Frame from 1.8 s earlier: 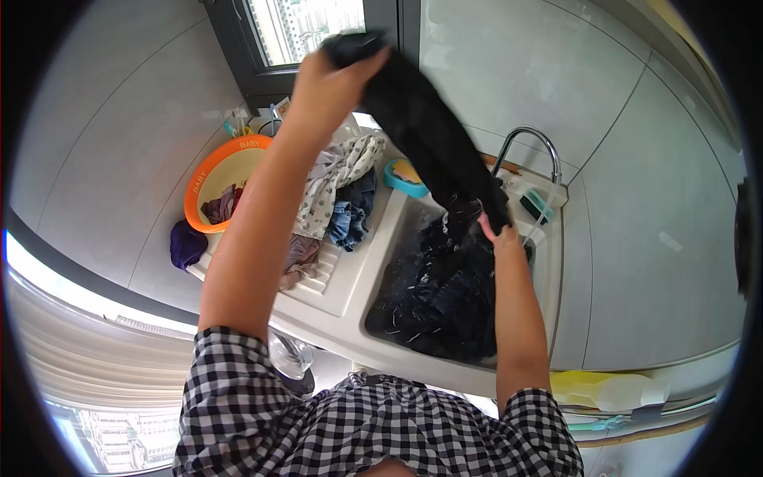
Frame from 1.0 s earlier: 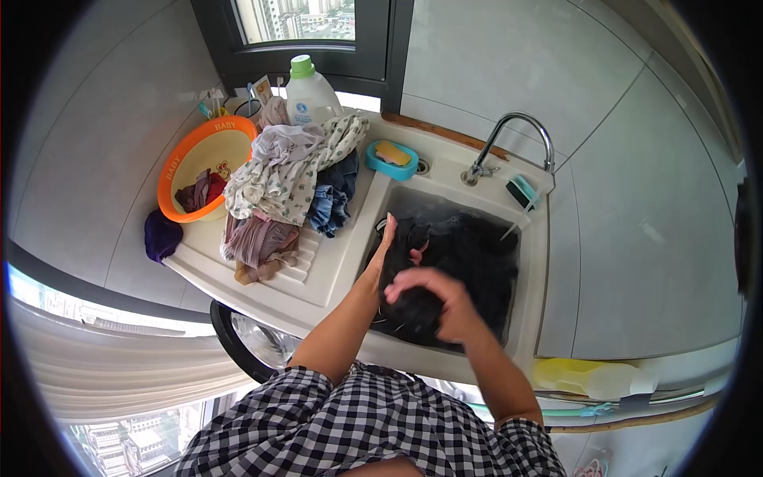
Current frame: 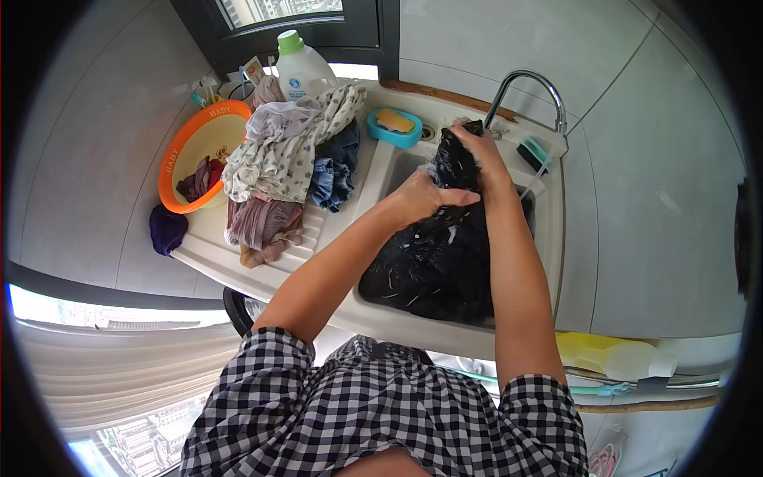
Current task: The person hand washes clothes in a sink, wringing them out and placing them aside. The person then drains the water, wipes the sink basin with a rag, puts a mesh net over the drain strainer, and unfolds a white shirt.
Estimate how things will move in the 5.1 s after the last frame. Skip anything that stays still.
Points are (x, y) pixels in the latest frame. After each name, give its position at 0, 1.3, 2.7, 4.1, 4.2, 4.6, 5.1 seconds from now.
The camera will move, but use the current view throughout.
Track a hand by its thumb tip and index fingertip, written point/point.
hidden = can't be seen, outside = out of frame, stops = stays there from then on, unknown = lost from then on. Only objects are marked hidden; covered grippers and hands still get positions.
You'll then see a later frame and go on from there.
black garment: (454, 167) (192, 176) stops
dark navy garment: hidden (504, 227) (411, 244) (433, 89) (457, 65) (423, 154) (440, 195)
left hand: (475, 202)/(459, 185) (284, 137)/(278, 113) (385, 303)/(400, 284) (316, 243)/(318, 233) (311, 242)/(314, 232) (322, 243)/(324, 235) (304, 256)/(304, 243)
right hand: (452, 129)/(451, 127) (535, 193)/(529, 185) (401, 217)/(399, 206) outside unknown

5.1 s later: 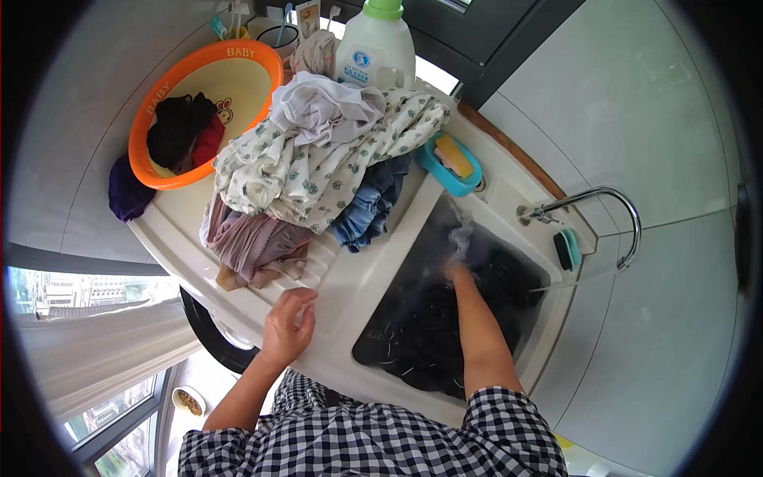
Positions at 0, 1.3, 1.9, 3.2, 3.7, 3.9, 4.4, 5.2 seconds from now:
dark navy garment: (459, 248) (465, 245) (619, 228) (547, 311) (535, 288) (514, 280) (551, 342) (512, 261)
left hand: (309, 309)/(313, 296) (282, 305)/(285, 292) (506, 258)/(495, 192) (540, 278)/(521, 222) (554, 326)/(513, 281) (547, 319)/(527, 299) (554, 339)/(573, 346) (513, 272)/(503, 267)
right hand: (433, 263)/(442, 249) (439, 251)/(451, 246) (693, 303)/(703, 263) (591, 280)/(583, 248) (559, 250)/(546, 237) (516, 228)/(511, 225) (591, 310)/(593, 282) (555, 261)/(541, 243)

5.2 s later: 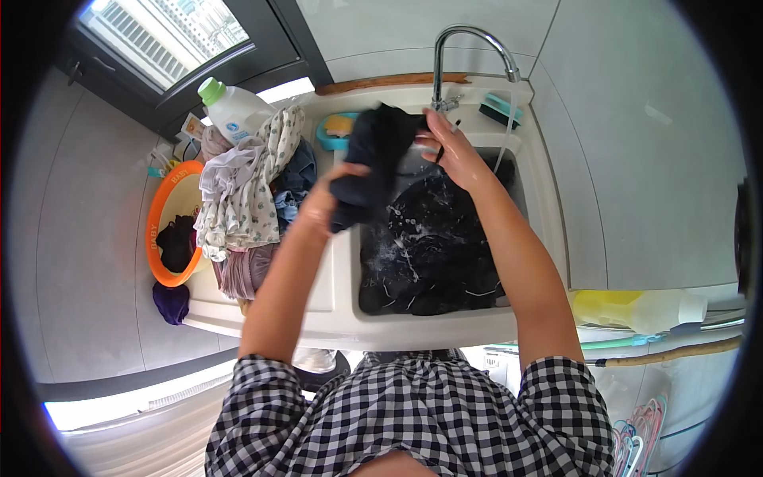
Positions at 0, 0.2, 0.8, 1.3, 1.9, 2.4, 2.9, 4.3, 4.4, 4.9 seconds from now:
dark navy garment: (373, 161) (222, 151) (181, 220) stops
black shorts with white trim: hidden hidden (432, 217) (423, 138) (390, 236) (421, 224) (422, 216) (360, 162) (378, 161) (386, 119)
left hand: (355, 170)/(363, 171) (207, 162)/(219, 160) (209, 200)/(190, 181) (414, 261)/(412, 249) (350, 221)/(367, 218) (330, 198)/(341, 208) (415, 267)/(408, 259) (308, 92)/(325, 94) (327, 84)/(345, 86) (180, 96)/(191, 84)
right hand: (424, 130)/(419, 127) (420, 210)/(424, 189) (465, 155)/(452, 158) (415, 21)/(398, 35) (414, 241)/(417, 242) (536, 173)/(531, 181) (438, 245)/(446, 233) (442, 230)/(447, 209) (410, 230)/(414, 208) (564, 63)/(545, 18)

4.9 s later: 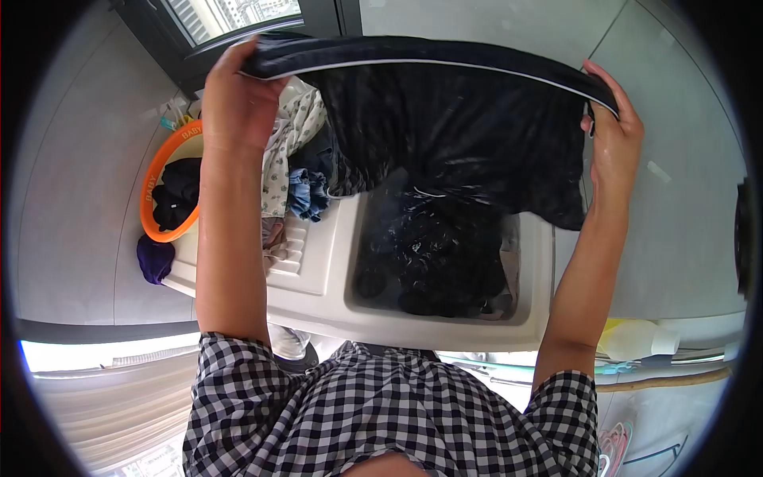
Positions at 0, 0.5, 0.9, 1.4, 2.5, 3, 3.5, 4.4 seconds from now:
black shorts with white trim: (447, 119) (439, 196) (435, 200) (451, 165) (422, 191) (460, 145) (481, 63) (417, 242)
left hand: (250, 41)/(263, 33) (421, 215)/(411, 184) (413, 229)/(402, 225) (411, 140)/(391, 119) (408, 214)/(409, 208) (478, 115)/(455, 89) unknown
right hand: (594, 111)/(588, 72) (462, 236)/(458, 219) (450, 219)/(455, 220) (521, 110)/(518, 120) (437, 210)/(437, 207) (483, 87)/(474, 74) (419, 163)/(435, 140) (415, 272)/(404, 242)

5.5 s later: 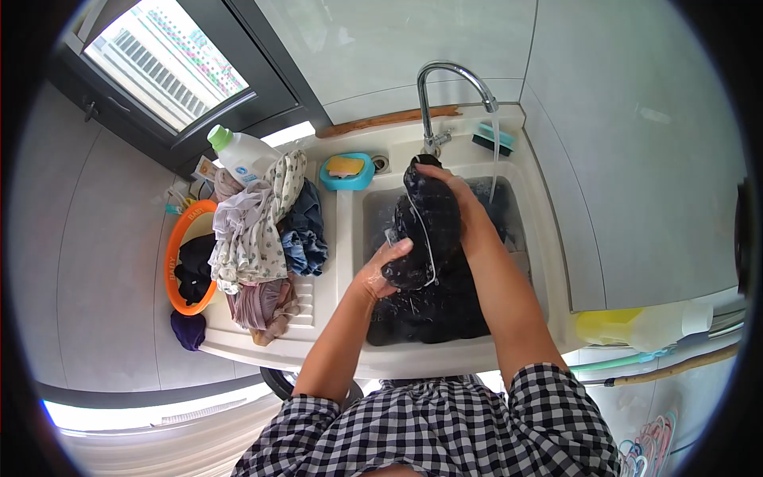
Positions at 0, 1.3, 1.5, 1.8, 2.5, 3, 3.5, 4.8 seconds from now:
black shorts with white trim: (424, 227) (432, 252) (431, 283) (383, 249) (203, 242) stops
black garment with strap: hidden hidden hidden hidden (402, 237) (423, 231) (419, 248) (394, 231)
left hand: (406, 239)/(428, 229) (454, 299)/(460, 290) (461, 320)/(465, 312) (372, 300)/(379, 295) (320, 268)/(307, 233) (373, 226)/(369, 238) (409, 273)/(399, 252) (410, 237)/(395, 195)
right hand: (423, 168)/(416, 177) (399, 240)/(398, 242) (400, 274)/(401, 271) (379, 242)/(381, 247) (396, 189)/(404, 205) (479, 170)/(476, 173) (436, 256)/(429, 230) (399, 231)/(395, 203)

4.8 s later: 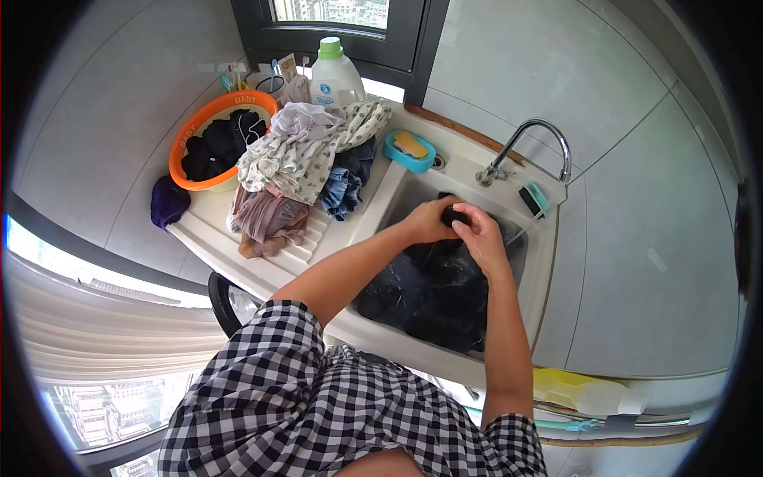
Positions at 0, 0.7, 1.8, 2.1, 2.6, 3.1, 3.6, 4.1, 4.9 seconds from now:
black garment with strap: (451, 221) (440, 140) (481, 219) (463, 230) (468, 229) (480, 204) (466, 208) (450, 139) (167, 50)
left hand: (460, 233)/(464, 194) (374, 129)/(376, 91) (474, 236)/(472, 224) (480, 236)/(479, 232) (443, 198)/(482, 194) (484, 242)/(471, 229) (464, 235)/(453, 207) (458, 128)/(453, 126) (177, 64)/(162, 53)
right hand: (460, 223)/(466, 200) (519, 156)/(525, 138) (496, 160)/(490, 159) (470, 184)/(479, 174) (491, 240)/(477, 221) (482, 158)/(482, 154) (467, 172)/(479, 163) (468, 190)/(433, 199) (386, 310)/(386, 289)

